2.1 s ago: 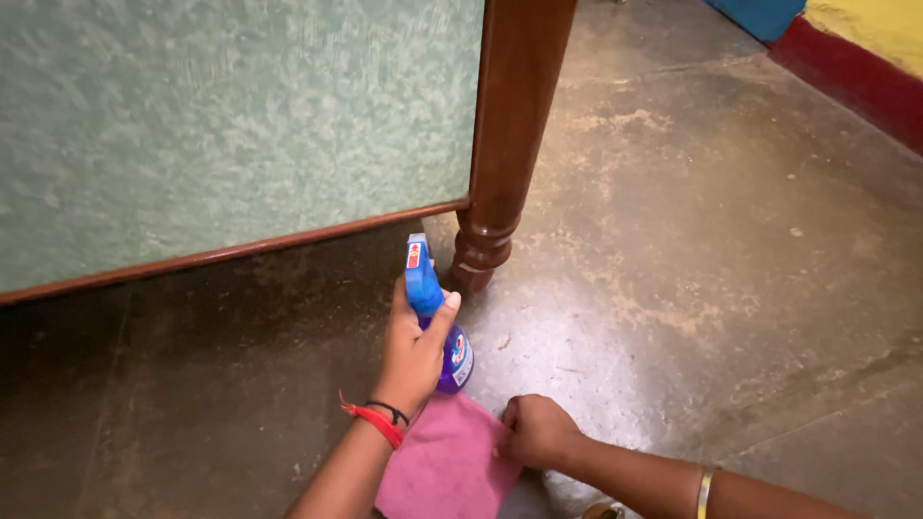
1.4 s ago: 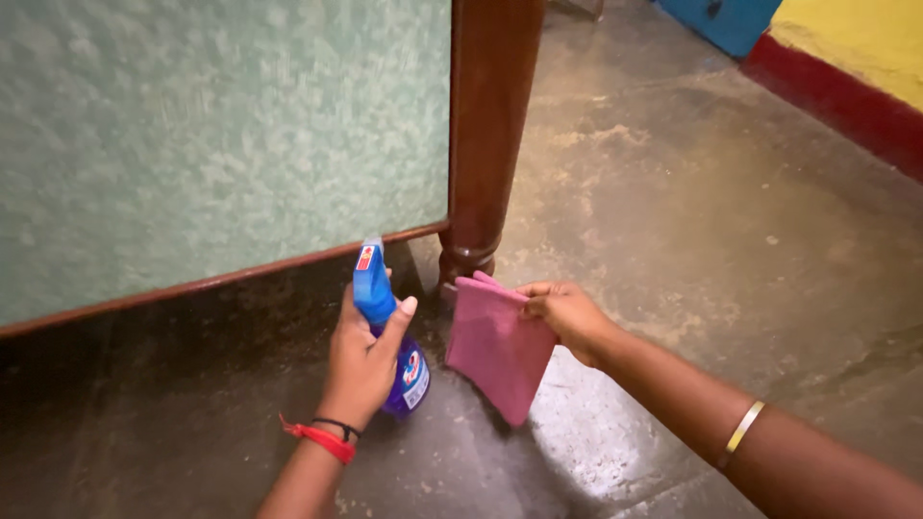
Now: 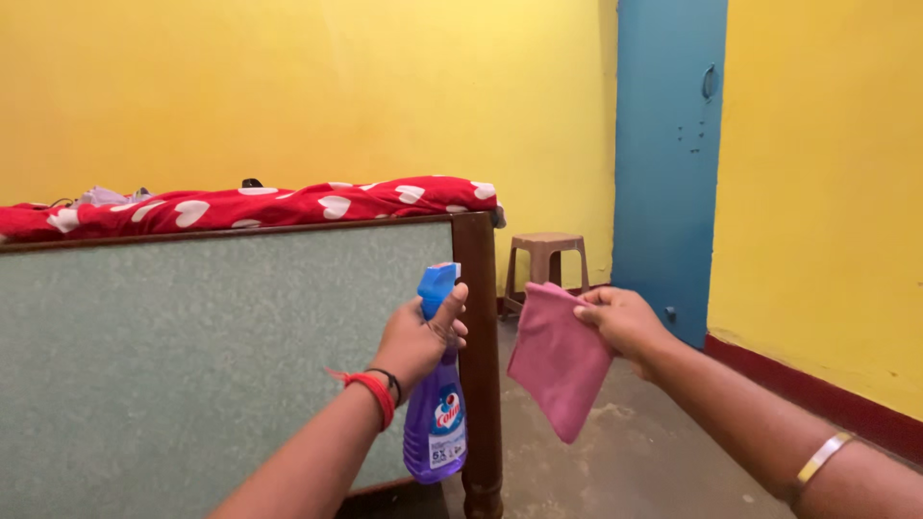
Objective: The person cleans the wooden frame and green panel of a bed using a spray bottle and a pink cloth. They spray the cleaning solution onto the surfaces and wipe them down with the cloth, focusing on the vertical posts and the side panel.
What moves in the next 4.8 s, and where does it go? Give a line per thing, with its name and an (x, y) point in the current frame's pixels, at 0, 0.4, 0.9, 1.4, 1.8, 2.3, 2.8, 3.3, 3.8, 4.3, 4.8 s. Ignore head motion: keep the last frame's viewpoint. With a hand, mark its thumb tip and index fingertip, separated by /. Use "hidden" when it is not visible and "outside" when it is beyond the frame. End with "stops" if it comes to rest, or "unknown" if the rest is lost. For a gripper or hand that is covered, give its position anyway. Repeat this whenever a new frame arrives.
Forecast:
purple spray bottle with blue nozzle: (437, 386) (445, 350) (458, 291) (453, 300) (442, 303) (406, 307) (399, 320) (400, 321) (405, 324) (399, 319) (394, 317)
pink cloth: (560, 358) (555, 299) (536, 241) (536, 247) (534, 222) (502, 220) (500, 230) (502, 290) (498, 210) (501, 258) (499, 292)
left hand: (465, 288)/(461, 315) (461, 243)/(464, 278) (487, 190)/(491, 228) (480, 210)/(476, 241) (465, 209)/(468, 239) (415, 218)/(422, 246) (406, 235)/(414, 255) (410, 239)/(412, 269) (414, 241)/(419, 266) (405, 236)/(413, 263) (402, 234)/(410, 261)
right hand: (579, 308)/(573, 311) (576, 245)/(572, 248) (559, 228)/(557, 223) (548, 246)/(549, 239) (542, 231)/(542, 221) (480, 235)/(514, 183) (484, 241)/(514, 191) (484, 311)/(502, 262) (480, 232)/(503, 177) (493, 266)/(520, 224) (483, 316)/(497, 271)

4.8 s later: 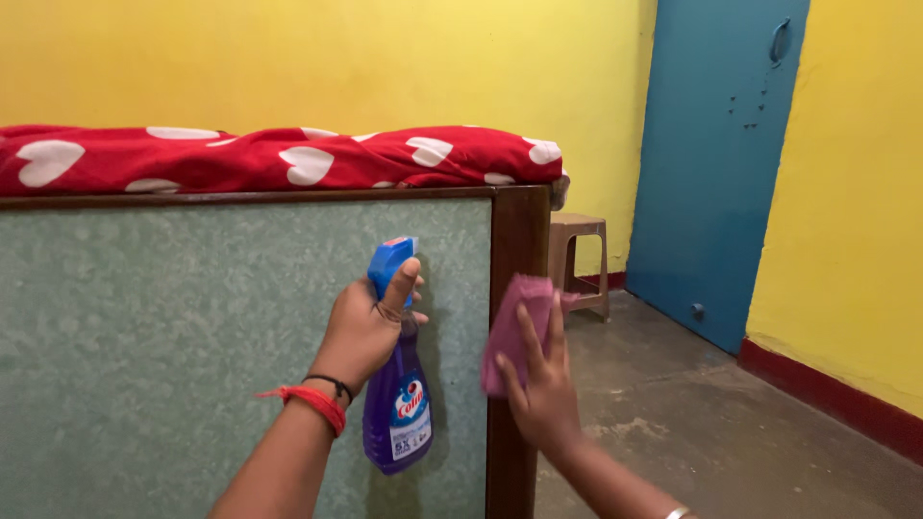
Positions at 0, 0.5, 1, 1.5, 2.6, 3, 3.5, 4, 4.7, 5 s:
purple spray bottle with blue nozzle: (397, 365) (391, 359) (383, 363) (412, 374) (412, 376) (405, 369) (404, 368) (399, 368) (391, 360) (389, 361)
pink cloth: (521, 334) (525, 227) (519, 368) (522, 253) (514, 325) (522, 230) (516, 268) (540, 251) (507, 240) (546, 220)
left hand: (413, 264)/(417, 293) (404, 256)/(410, 282) (403, 262)/(406, 292) (439, 274)/(437, 298) (443, 273)/(441, 297) (429, 263)/(431, 291) (428, 259)/(432, 290) (425, 259)/(428, 291) (408, 250)/(417, 283) (406, 253)/(415, 287)
right hand: (499, 362)/(520, 309) (503, 244)/(533, 187) (511, 374)/(541, 323) (481, 276)/(506, 223) (490, 345)/(517, 289) (491, 255)/(514, 194) (484, 299)/(479, 252) (535, 250)/(565, 208) (468, 285)/(461, 229) (519, 240)/(549, 177)

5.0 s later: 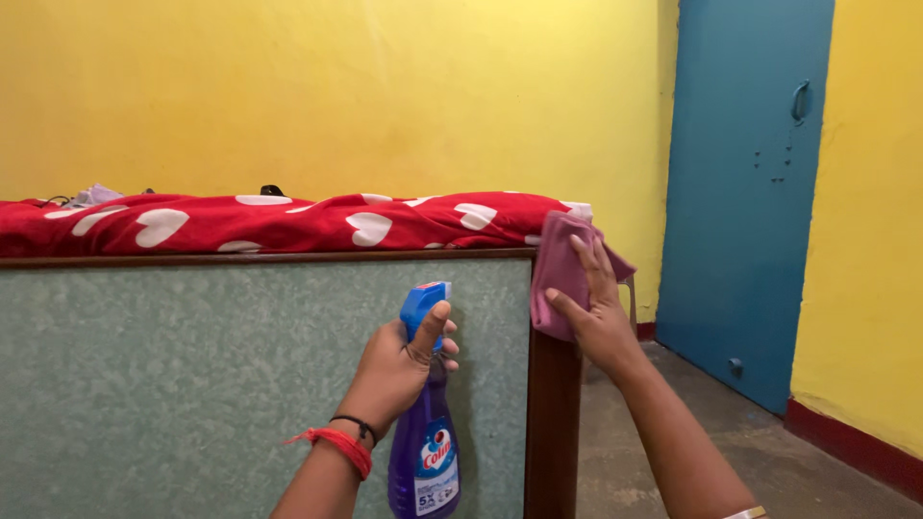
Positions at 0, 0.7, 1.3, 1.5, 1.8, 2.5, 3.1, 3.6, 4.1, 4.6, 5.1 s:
purple spray bottle with blue nozzle: (425, 411) (446, 411) (457, 416) (453, 420) (456, 419) (464, 421) (497, 428) (488, 420) (471, 421) (476, 394) (463, 416)
pink cloth: (573, 274) (551, 294) (538, 321) (543, 295) (544, 367) (545, 364) (593, 363) (551, 280) (547, 376) (555, 288) (552, 385)
left hand: (443, 308)/(449, 338) (468, 308)/(469, 337) (476, 311)/(478, 336) (480, 316)/(477, 343) (483, 317)/(480, 345) (493, 324)/(489, 352) (538, 332)/(522, 367) (511, 322)/(507, 348) (500, 324)/(494, 351) (510, 303)/(500, 332) (490, 323)/(484, 348)
right hand: (546, 293)/(574, 234) (523, 319)/(570, 257) (508, 347)/(547, 284) (516, 330)/(547, 255) (518, 401)/(545, 335) (531, 399)/(559, 331) (610, 360)/(629, 319) (527, 284)/(567, 228) (533, 382)/(568, 333) (523, 297)/(556, 246) (528, 395)/(561, 346)

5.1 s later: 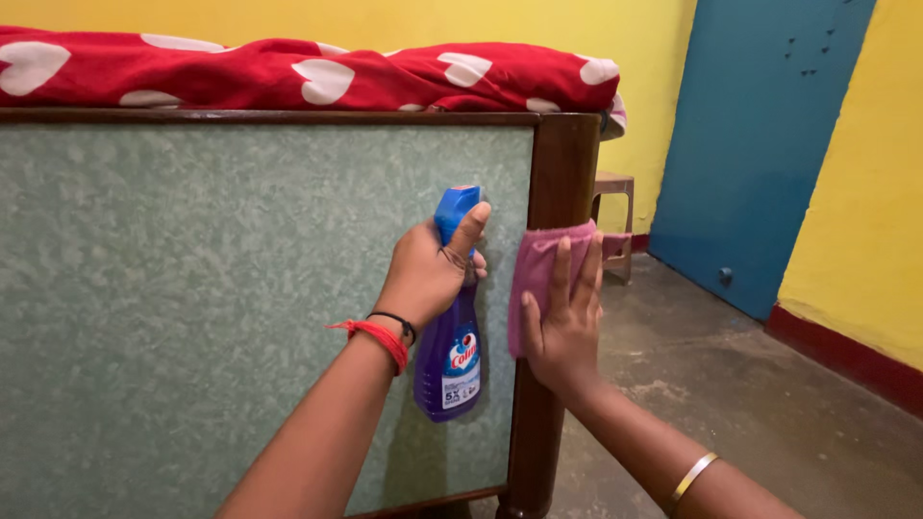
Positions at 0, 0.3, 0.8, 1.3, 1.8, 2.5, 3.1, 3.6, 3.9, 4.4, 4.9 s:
pink cloth: (552, 284) (563, 177) (555, 272) (556, 314) (569, 172) (539, 381) (562, 207) (552, 276) (545, 377) (555, 226) (547, 243)
left hand: (488, 209)/(477, 242) (487, 216)/(475, 247) (476, 222)/(475, 249) (484, 220)/(481, 246) (486, 223)/(483, 248) (479, 222)/(476, 243) stops
right hand: (524, 296)/(567, 241) (534, 183)/(591, 120) (533, 286)/(577, 232) (545, 319)/(598, 266) (525, 189)/(592, 117) (512, 396)/(560, 341) (526, 197)/(598, 134) (541, 273)/(597, 232) (545, 368)/(587, 329) (549, 209)/(610, 166) (523, 248)/(585, 197)

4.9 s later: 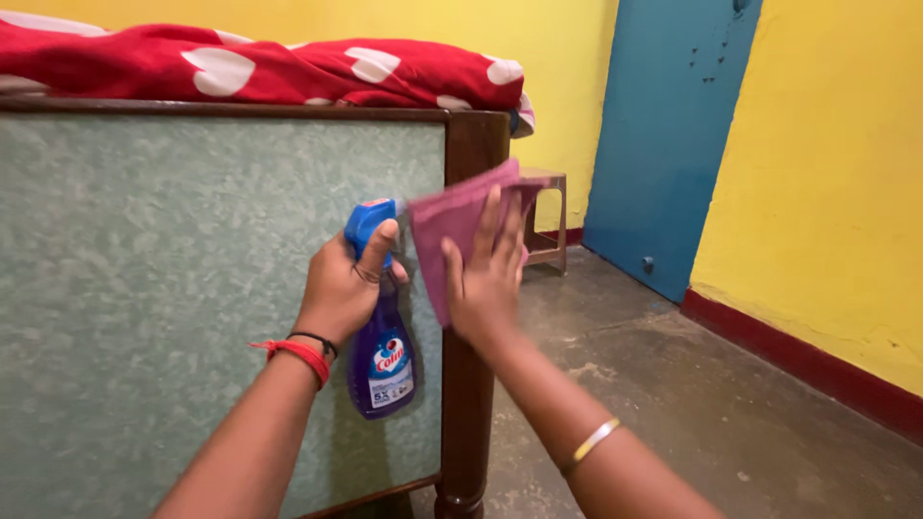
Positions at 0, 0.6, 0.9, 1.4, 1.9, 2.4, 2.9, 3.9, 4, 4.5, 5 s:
purple spray bottle with blue nozzle: (379, 317) (373, 323) (370, 331) (390, 329) (414, 339) (411, 355) (389, 350) (373, 337) (375, 338) (380, 340) (387, 346)
pink cloth: (467, 238) (468, 385) (481, 278) (476, 237) (481, 377) (563, 279) (489, 298) (473, 415) (469, 415) (482, 246) (463, 318)
left hand: (394, 223)/(390, 247) (401, 223)/(396, 247) (409, 225)/(400, 263) (428, 226)/(425, 256) (458, 242)/(449, 264) (453, 247)/(441, 291) (431, 244)/(425, 282) (411, 243)/(405, 261) (413, 242)/(405, 266) (417, 249)/(408, 272) (418, 260)/(409, 280)
right hand: (445, 244)/(500, 192) (461, 382)/(514, 339) (477, 267)/(532, 225) (450, 249)/(509, 190) (486, 369)/(499, 331) (589, 267)/(598, 252) (517, 274)/(520, 252) (458, 420)/(515, 373) (457, 414)/(516, 370) (475, 229)/(533, 195) (428, 338)/(496, 289)

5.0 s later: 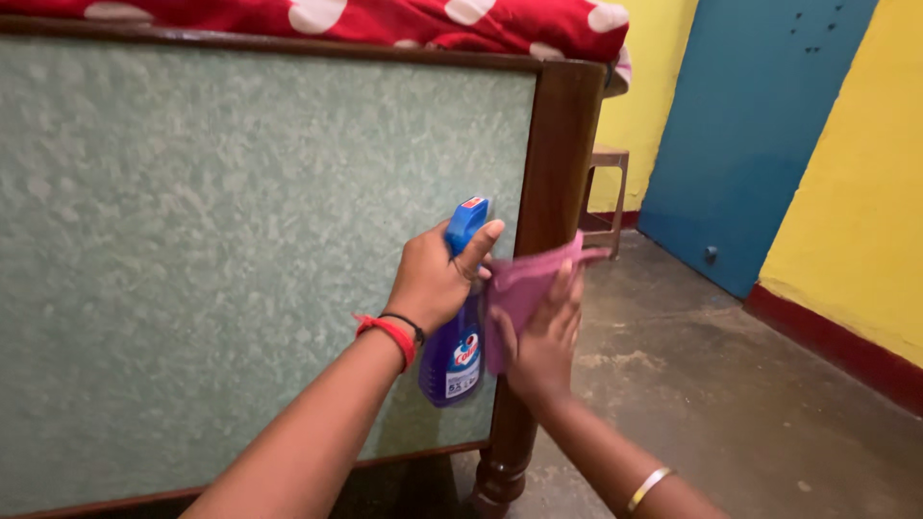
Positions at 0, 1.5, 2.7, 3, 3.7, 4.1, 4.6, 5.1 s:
purple spray bottle with blue nozzle: (457, 316) (472, 329) (455, 344) (451, 344) (448, 342) (446, 346) (450, 338) (455, 339)
pink cloth: (532, 296) (535, 309) (545, 230) (545, 217) (538, 239) (534, 247) (531, 313) (522, 378)
left hand: (500, 227)/(482, 249) (508, 251)/(485, 259) (496, 309)/(479, 285) (493, 307)/(471, 281) (474, 318)/(474, 282) (470, 322)/(468, 287) (477, 315)/(470, 282) (484, 318)/(473, 281)
right hand: (493, 312)/(572, 267) (500, 313)/(585, 271) (520, 225)/(607, 181) (513, 220)/(610, 173) (501, 250)/(593, 191) (495, 251)/(590, 196) (489, 334)/(575, 277) (494, 388)/(571, 337)

